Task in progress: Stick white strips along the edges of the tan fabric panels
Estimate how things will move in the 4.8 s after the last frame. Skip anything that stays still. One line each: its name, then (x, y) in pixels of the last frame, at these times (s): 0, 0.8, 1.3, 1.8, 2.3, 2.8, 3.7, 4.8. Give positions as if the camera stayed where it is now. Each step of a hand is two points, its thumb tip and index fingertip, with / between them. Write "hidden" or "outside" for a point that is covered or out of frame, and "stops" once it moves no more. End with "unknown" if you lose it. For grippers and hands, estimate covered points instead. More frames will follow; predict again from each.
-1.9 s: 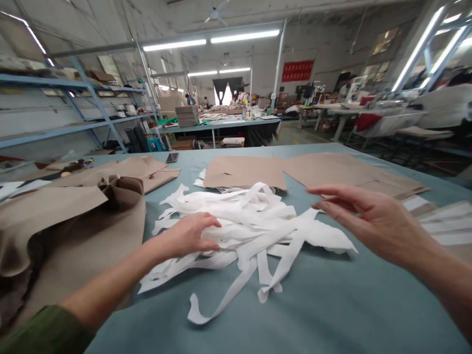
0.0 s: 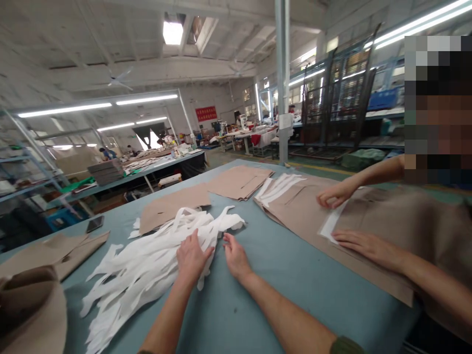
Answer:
pile of white strips: (159, 261) (197, 227) stops
crumpled heap of tan fabric: (29, 310) (29, 310) (29, 310) (29, 310) (29, 310) outside outside outside
left hand: (210, 247)/(198, 231) (174, 285)/(172, 269) unknown

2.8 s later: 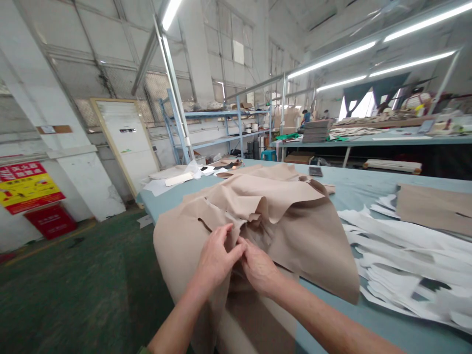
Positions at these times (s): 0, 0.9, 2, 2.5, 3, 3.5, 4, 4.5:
tan fabric panel with slit: (190, 246) (189, 250) (164, 236) (176, 253) (212, 305) hidden hidden hidden
crumpled heap of tan fabric: (284, 226) (272, 235) (254, 234) (249, 233) stops
left hand: (240, 244)/(234, 226) (193, 219)/(195, 225) (147, 203)/(142, 202) unknown
right hand: (240, 256)/(226, 239) (246, 217)/(245, 225) (261, 206)/(261, 212) (280, 206)/(279, 212) (282, 236)/(266, 222) outside unknown

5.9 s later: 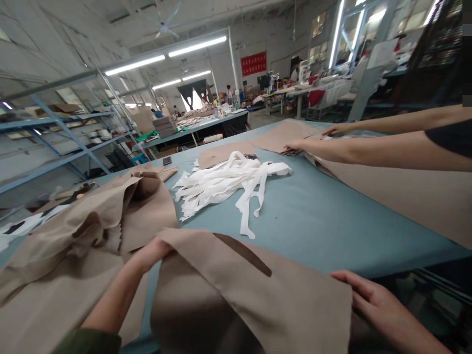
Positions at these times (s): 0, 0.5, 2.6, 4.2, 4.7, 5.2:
tan fabric panel with slit: (251, 295) (259, 298) hidden (262, 253) stops
white strip: hidden hidden (274, 155) (372, 35) (267, 223) (226, 236)

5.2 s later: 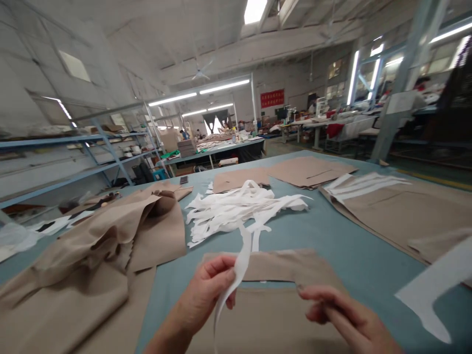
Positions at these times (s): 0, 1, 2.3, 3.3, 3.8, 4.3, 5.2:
white strip: (232, 280) (302, 295) (298, 301) (273, 324) (260, 292) (255, 278) (269, 280)
left hand: (238, 270)/(241, 271) (301, 300)/(302, 310) (311, 320)/(313, 321) unknown
right hand: (319, 304)/(302, 302) (318, 293)/(315, 310) (336, 266)/(334, 271) (333, 306)/(320, 288) (296, 278)/(281, 262) (309, 267)/(300, 254) (320, 267)/(311, 252)

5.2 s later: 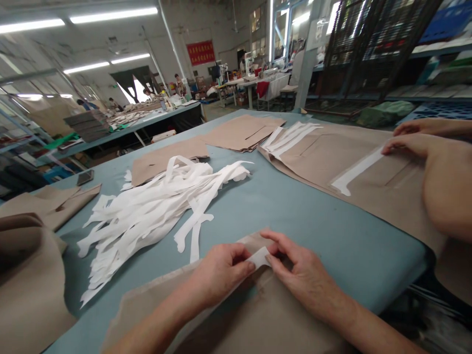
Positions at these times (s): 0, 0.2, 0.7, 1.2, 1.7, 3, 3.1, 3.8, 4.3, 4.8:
white strip: (210, 310) (225, 282) (219, 287) (226, 278) (223, 279) (270, 237) stops
left hand: (252, 266)/(249, 273) (249, 257)/(246, 266) (265, 245)/(260, 253) (274, 237)/(259, 248) (266, 238)/(260, 248) (260, 236)/(261, 244) stops
right hand: (271, 252)/(259, 235) (284, 247)/(275, 233) (282, 274)/(279, 279) (299, 258)/(292, 248) (294, 247)/(292, 256) (294, 243)/(286, 250) (294, 243)/(286, 250) (293, 243)/(287, 251) stops

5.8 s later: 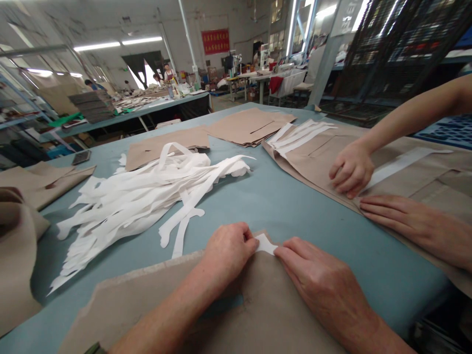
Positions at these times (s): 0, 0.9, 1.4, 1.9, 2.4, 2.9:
white strip: (264, 244) (266, 245) (265, 246) (265, 245) (257, 241) (248, 248)
left hand: (251, 242)/(251, 247) (251, 242)/(251, 246) (251, 242)/(251, 246) (251, 243)/(251, 246) (252, 243)/(253, 246) (249, 259)/(257, 232)
right hand: (284, 256)/(283, 268) (293, 268)/(276, 264) (296, 266)/(281, 259) (301, 263)/(281, 259) (265, 246)/(258, 249) (265, 247)/(257, 248)

